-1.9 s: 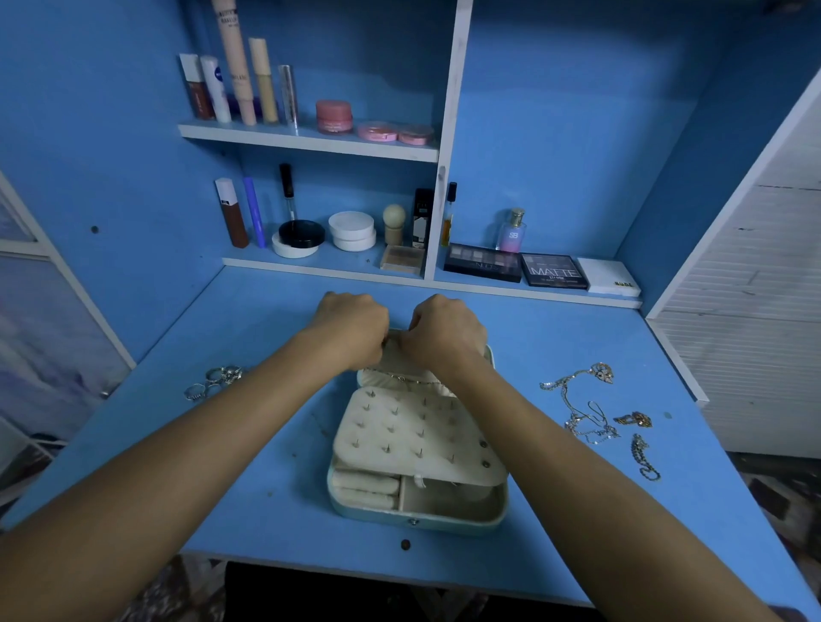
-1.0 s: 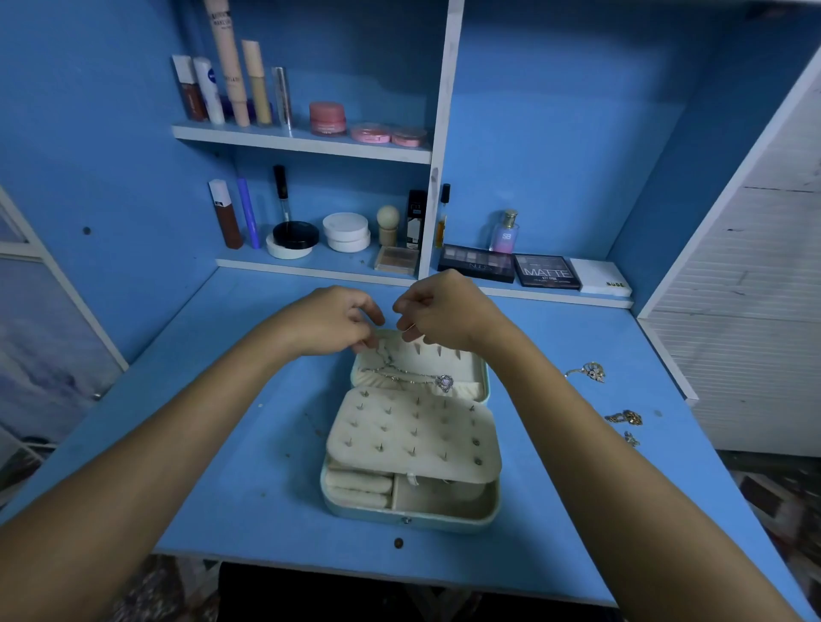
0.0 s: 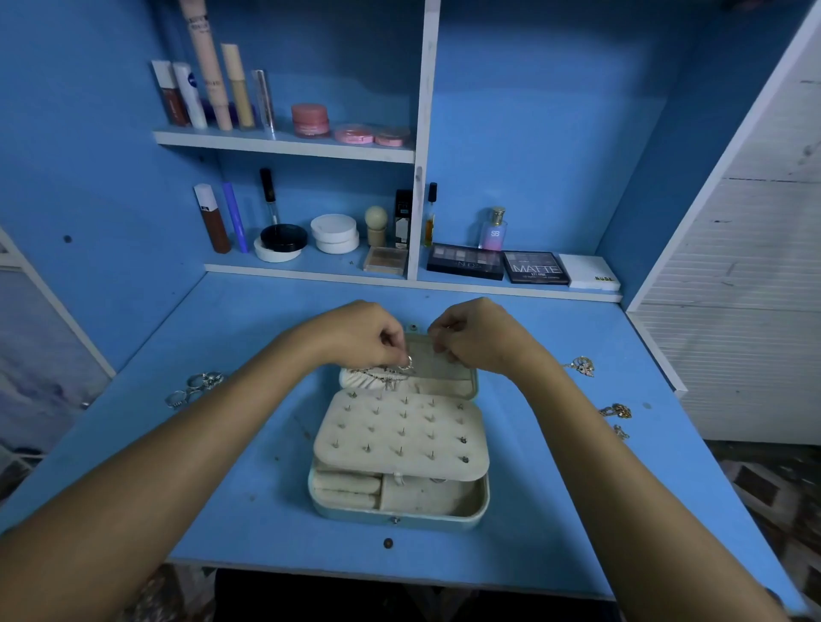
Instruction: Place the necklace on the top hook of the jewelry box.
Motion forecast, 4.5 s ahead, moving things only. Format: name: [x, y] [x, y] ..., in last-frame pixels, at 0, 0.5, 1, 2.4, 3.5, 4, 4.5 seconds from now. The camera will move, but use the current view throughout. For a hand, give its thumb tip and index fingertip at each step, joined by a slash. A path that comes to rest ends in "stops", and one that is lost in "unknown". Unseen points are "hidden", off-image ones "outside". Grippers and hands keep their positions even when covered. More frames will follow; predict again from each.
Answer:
silver necklace with round pendant: [405, 363] [388, 368] [391, 368] [396, 378] hidden hidden [369, 356]
gold necklace with ornate pendant: [577, 365] [577, 365] [577, 365] [577, 365] [577, 365] [577, 365] [585, 382]
left hand: [408, 359]/[401, 359] [397, 384]/[391, 357] [380, 360]/[385, 360] [384, 370]/[375, 378] [449, 354]/[449, 355] [524, 368]/[521, 365] [524, 376]/[522, 376]
right hand: [441, 334]/[432, 341] [401, 378]/[409, 375] [414, 375]/[409, 377] [417, 365]/[413, 371] [491, 332]/[485, 332] [567, 358]/[555, 358] [569, 366]/[559, 364]

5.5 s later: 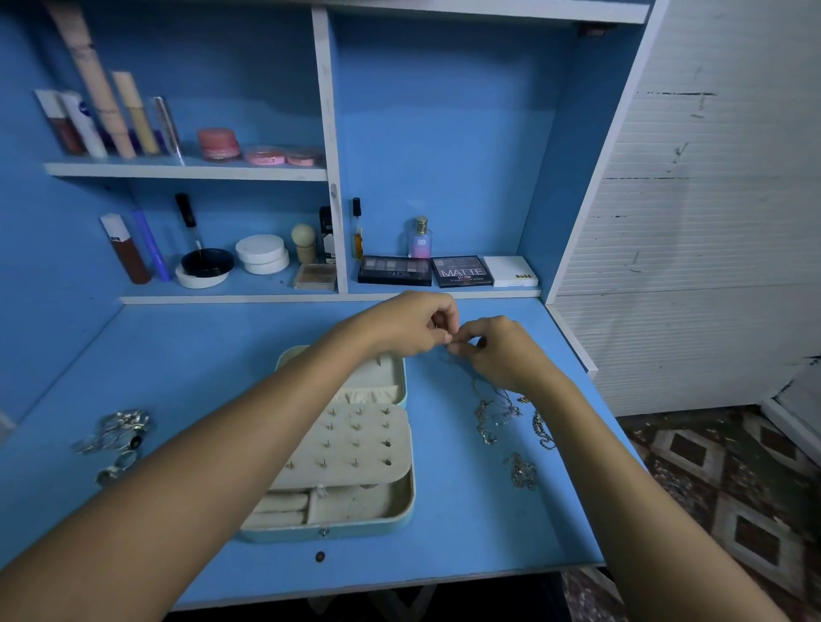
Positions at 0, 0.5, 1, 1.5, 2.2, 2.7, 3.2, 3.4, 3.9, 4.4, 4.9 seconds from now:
gold necklace with ornate pendant: [462, 360] [429, 339] [407, 348] [379, 329] [301, 335] [302, 371] [330, 384] [330, 383] [327, 384] [303, 383] [301, 383]
left hand: [448, 334]/[455, 333] [430, 305]/[433, 301] [399, 289]/[400, 282] [385, 280]/[387, 273] [346, 200]/[353, 209] [325, 271]/[323, 274] [296, 345]/[319, 345] [290, 355]/[317, 363] [292, 360]/[311, 369] [331, 347]/[339, 339] [326, 367]/[332, 361]
right hand: [455, 342]/[450, 346] [447, 320]/[432, 318] [416, 306]/[417, 298] [418, 263]/[410, 253] [376, 222]/[367, 220] [346, 263]/[357, 280] [338, 332]/[352, 339] [340, 336]/[353, 339] [345, 352]/[353, 342] [336, 327]/[341, 322] [359, 364]/[355, 356]

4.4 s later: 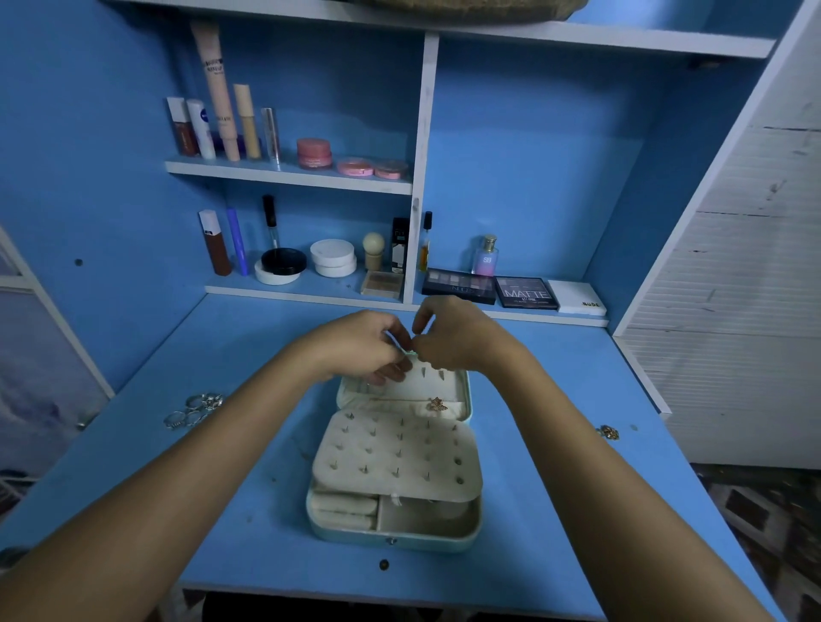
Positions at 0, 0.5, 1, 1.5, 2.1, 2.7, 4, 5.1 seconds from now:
gold necklace with ornate pendant: [426, 398] [418, 396] [407, 387] [410, 394] [401, 389] hidden hidden [390, 380]
left hand: [403, 357]/[411, 350] [396, 376]/[402, 370] [392, 366]/[402, 364] [406, 395]/[407, 372] [382, 374]/[400, 390] [387, 381]/[376, 379] [421, 394]/[421, 395] [538, 404]/[545, 401]
right hand: [411, 338]/[415, 333] [428, 377]/[423, 368] [422, 386]/[417, 387] [419, 397]/[420, 397] [428, 394]/[426, 394] [428, 394]/[426, 396] [453, 381]/[447, 382] [558, 420]/[562, 417]

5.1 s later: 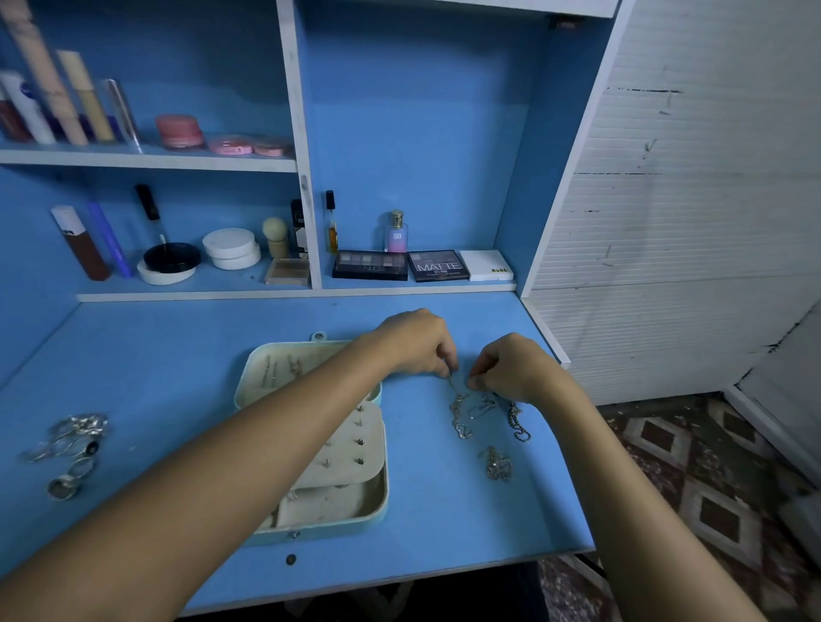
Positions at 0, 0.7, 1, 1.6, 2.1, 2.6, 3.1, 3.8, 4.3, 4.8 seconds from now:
thin silver chain necklace: [464, 389] [456, 378] [450, 379] [430, 344] [360, 342] [316, 354] [319, 360] [328, 375] [335, 380] [335, 379]
left hand: [449, 372]/[456, 368] [443, 348]/[445, 353] [429, 360]/[440, 356] [405, 325]/[410, 345] [364, 316]/[370, 335] [329, 329]/[337, 339] [305, 343]/[310, 344] [286, 350]/[310, 352] [307, 367]/[316, 366] [313, 363]/[324, 348]
right hand: [469, 384]/[472, 381] [447, 363]/[447, 371] [447, 360]/[447, 367] [451, 315]/[448, 328] [407, 324]/[400, 314] [345, 345]/[351, 335] [338, 332]/[334, 338] [333, 345]/[339, 344] [346, 354]/[352, 347] [356, 343]/[343, 343]

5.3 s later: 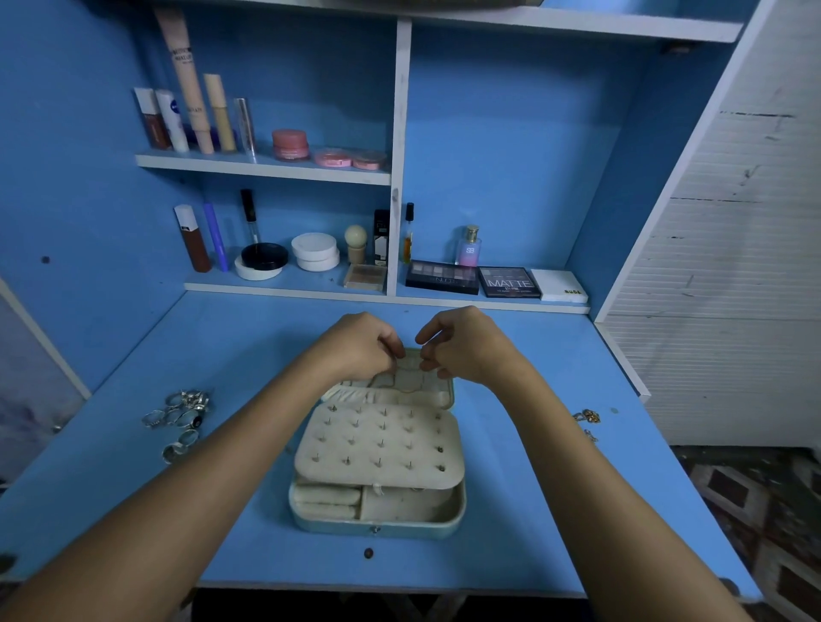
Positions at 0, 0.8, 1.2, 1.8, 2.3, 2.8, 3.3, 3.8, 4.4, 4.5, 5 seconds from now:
thin silver chain necklace: [410, 381] [413, 384] [406, 381] [410, 391] [414, 391] [407, 385] [400, 379] [393, 374] stops
silver necklace with heart pendant: [546, 441] [546, 441] [546, 441] [546, 441] [546, 441] [546, 441] [546, 441] [546, 441] [559, 445] [561, 442] [562, 430]
left hand: [389, 359]/[406, 352] [414, 389]/[414, 373] [381, 364]/[406, 369] [392, 374]/[384, 392] [406, 381]/[405, 396] [426, 381]/[432, 382] [506, 407]/[506, 404] [542, 426]/[532, 419] [543, 418]/[543, 419] [548, 412]/[547, 412] [540, 375]/[536, 378]
right hand: [433, 350]/[419, 347] [426, 380]/[418, 378] [427, 390]/[416, 388] [427, 384]/[419, 386] [429, 384]/[417, 386] [464, 365]/[452, 369] [547, 399]/[546, 401] [563, 429]/[564, 427] [577, 410]/[566, 419] [571, 401]/[561, 407] [561, 363]/[550, 359]

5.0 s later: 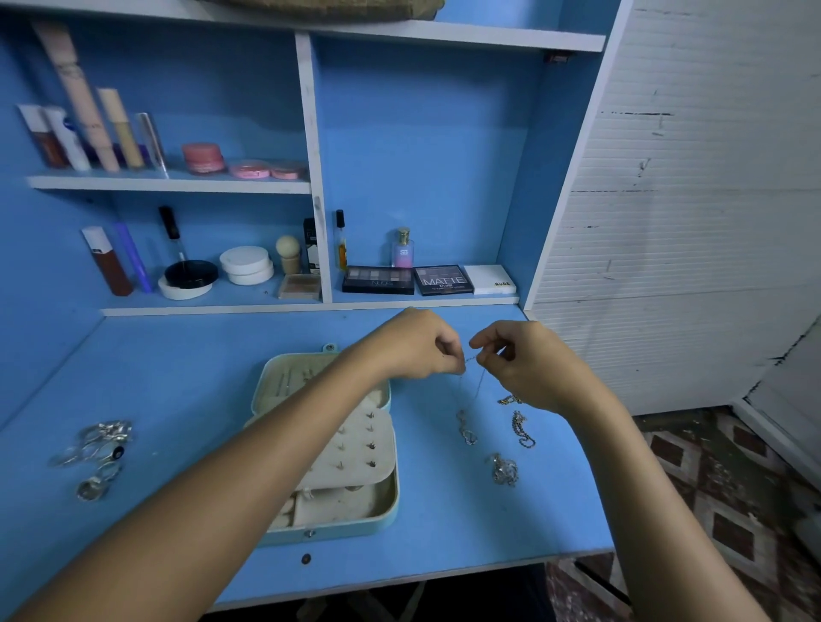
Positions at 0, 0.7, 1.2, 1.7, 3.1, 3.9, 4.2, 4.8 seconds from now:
silver necklace with heart pendant: [467, 409] [443, 403] [406, 355] [360, 381] [355, 394] [364, 391] [363, 388] [376, 395]
left hand: [465, 364]/[461, 366] [434, 315]/[431, 327] [406, 261]/[401, 271] [363, 266]/[359, 280] [311, 360]/[329, 373] [344, 365]/[359, 374] [353, 367]/[356, 359] [374, 395]/[375, 381]
right hand: [483, 350]/[473, 347] [464, 304]/[451, 310] [425, 255]/[430, 271] [380, 264]/[385, 280] [370, 358]/[364, 358] [382, 356]/[383, 358] [377, 334]/[360, 337] [386, 345]/[365, 345]

